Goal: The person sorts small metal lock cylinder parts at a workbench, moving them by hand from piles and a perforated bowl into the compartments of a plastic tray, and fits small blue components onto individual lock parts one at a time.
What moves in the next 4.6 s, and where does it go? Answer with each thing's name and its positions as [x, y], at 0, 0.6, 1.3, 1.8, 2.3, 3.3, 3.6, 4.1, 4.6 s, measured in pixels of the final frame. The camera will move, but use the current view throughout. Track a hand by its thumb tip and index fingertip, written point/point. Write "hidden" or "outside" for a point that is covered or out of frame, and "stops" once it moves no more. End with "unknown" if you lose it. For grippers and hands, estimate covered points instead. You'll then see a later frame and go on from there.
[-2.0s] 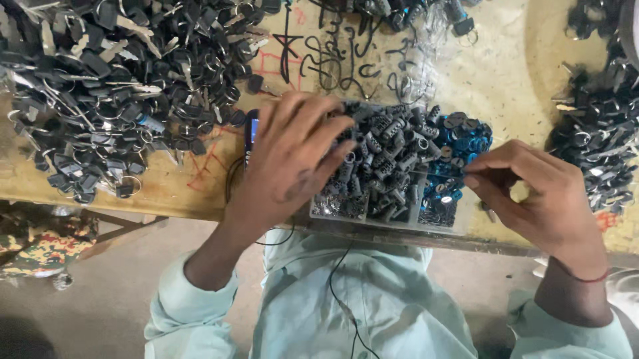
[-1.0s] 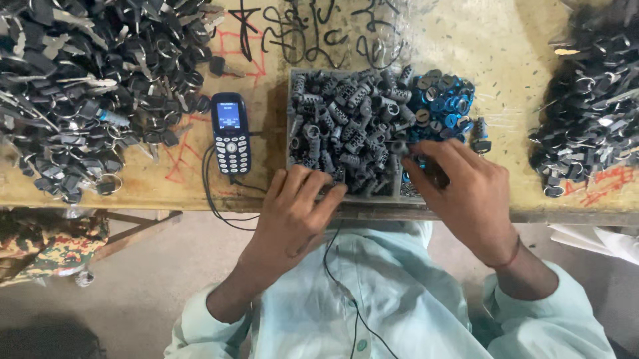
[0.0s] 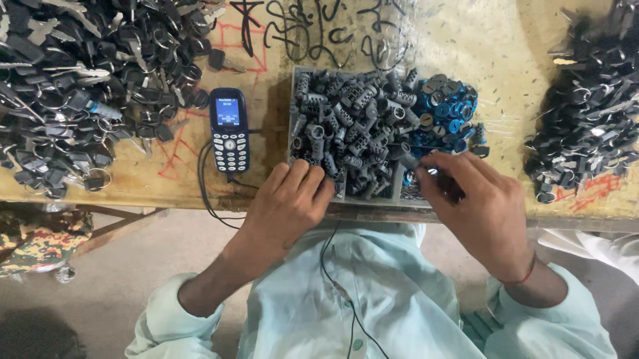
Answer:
left hand: [312, 200]/[318, 184] [313, 197]/[319, 182] [362, 182]/[363, 164] [330, 131]/[322, 102] [303, 148]/[305, 121] [346, 194]/[344, 190] [346, 195]/[344, 187] [345, 193]/[334, 179] [340, 140]/[328, 113]
right hand: [419, 175]/[425, 163] [400, 188]/[402, 177] [381, 198]/[389, 192] [381, 196]/[391, 191] [390, 194]/[395, 186] [390, 194]/[395, 186] [412, 140]/[421, 129] [387, 193]/[386, 179] [384, 207]/[362, 190]

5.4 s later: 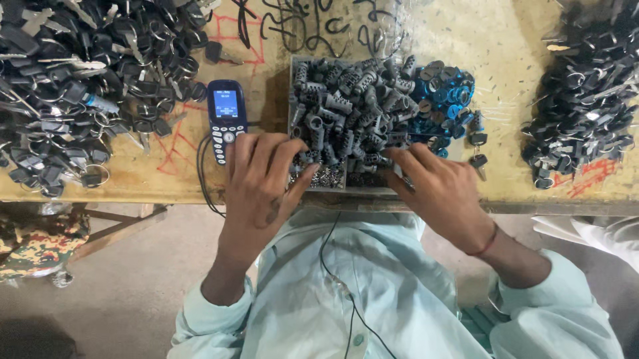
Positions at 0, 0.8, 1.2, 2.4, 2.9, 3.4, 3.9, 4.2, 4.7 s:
left hand: [312, 168]/[302, 145] [291, 156]/[277, 135] [311, 89]/[304, 59] [312, 86]/[321, 62] [295, 181]/[295, 155] [302, 175]/[296, 161] [295, 180]/[291, 158] [287, 183]/[287, 160] [309, 124]/[303, 108]
right hand: [386, 174]/[392, 160] [364, 107]/[370, 89] [359, 106]/[365, 88] [381, 36]/[365, 25] [386, 182]/[390, 169] [380, 190]/[365, 173] [375, 161]/[389, 140] [302, 102]/[314, 85] [400, 118]/[405, 110]

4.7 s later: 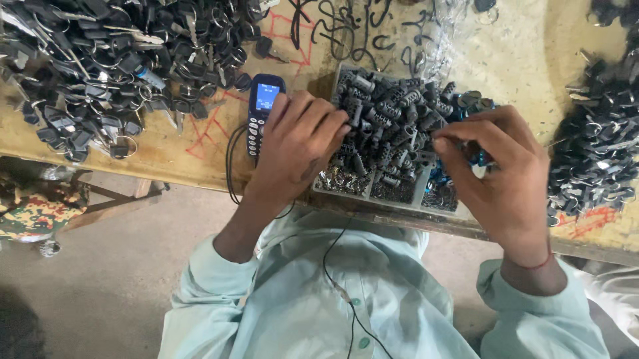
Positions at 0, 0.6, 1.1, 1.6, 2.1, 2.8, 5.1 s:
left hand: [347, 131]/[344, 115] [328, 156]/[326, 137] [327, 158]/[324, 134] [327, 158]/[321, 145] [326, 157]/[319, 141] [342, 207]/[339, 191] [365, 191]/[338, 132]
right hand: [438, 139]/[445, 133] [475, 149]/[482, 142] [479, 157]/[486, 151] [480, 161]/[486, 157] [482, 164]/[490, 158] [405, 222]/[414, 183] outside

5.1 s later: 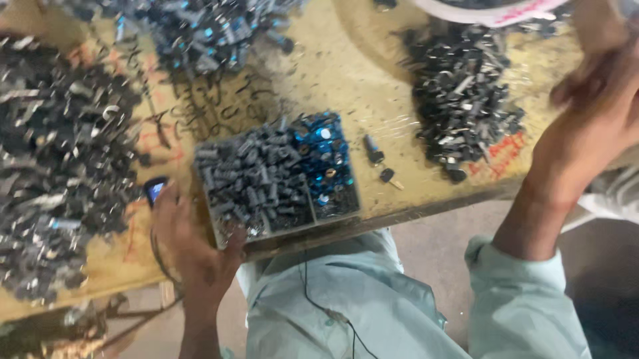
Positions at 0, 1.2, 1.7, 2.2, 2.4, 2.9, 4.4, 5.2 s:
handful of grey lock cylinders: hidden hidden hidden outside [270, 96] [233, 168] hidden hidden
left hand: [243, 227]/[182, 197] [255, 223]/[221, 201] [230, 225]/[200, 201] [180, 170]/[189, 136] [178, 146]/[210, 116] [189, 151]/[231, 129] [149, 163]/[182, 126] [192, 161]/[198, 149]
right hand: [605, 35]/[591, 39] outside unknown

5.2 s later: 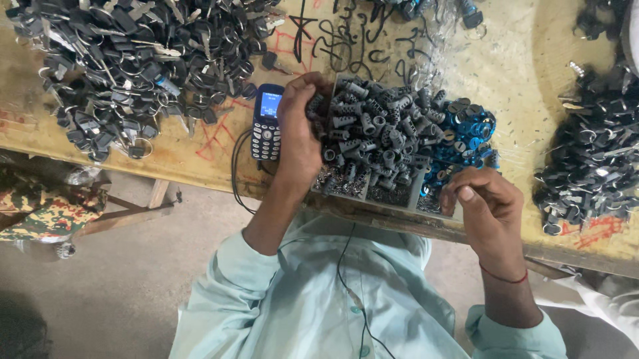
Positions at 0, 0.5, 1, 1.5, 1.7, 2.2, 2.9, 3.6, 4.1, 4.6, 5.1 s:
bunch of grey lock cylinders: [316, 108] [325, 137] [338, 183] [468, 177] [455, 133] [425, 128] hidden hidden hidden hidden hidden
left hand: [308, 86]/[317, 76] [310, 74]/[317, 71] [365, 165]/[372, 153] [344, 209]/[341, 204] [332, 193]/[326, 174] [324, 200]/[318, 181] [396, 140]/[401, 120] [342, 180]/[347, 169] [337, 190]/[342, 179] [332, 210]/[332, 199] [326, 240]/[348, 238]
right hand: [462, 189]/[454, 190] [468, 200]/[459, 200] [465, 189]/[410, 176] [495, 154]/[467, 151] [488, 108]/[464, 108] [483, 107]/[452, 100] [402, 204]/[411, 192] [394, 197]/[407, 188] [400, 203]/[407, 190] [498, 208]/[496, 216] [479, 232]/[479, 231]

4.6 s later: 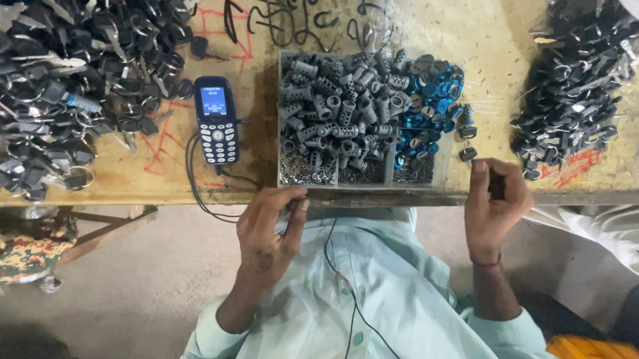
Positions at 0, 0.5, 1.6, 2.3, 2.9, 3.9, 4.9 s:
small metal lock part: hidden hidden hidden hidden hidden [379, 196] [373, 209]
left hand: [306, 201]/[303, 189] [305, 233]/[326, 229] [289, 186]/[286, 173] [287, 190]/[290, 175] [304, 204]/[314, 185] [371, 197]/[385, 186] [371, 212]/[370, 208]
right hand: [477, 163]/[476, 170] [462, 187]/[462, 186] [410, 179]/[407, 169] [380, 184]/[385, 178] [378, 185]/[375, 173] [387, 196]/[380, 191] [423, 182]/[421, 178]

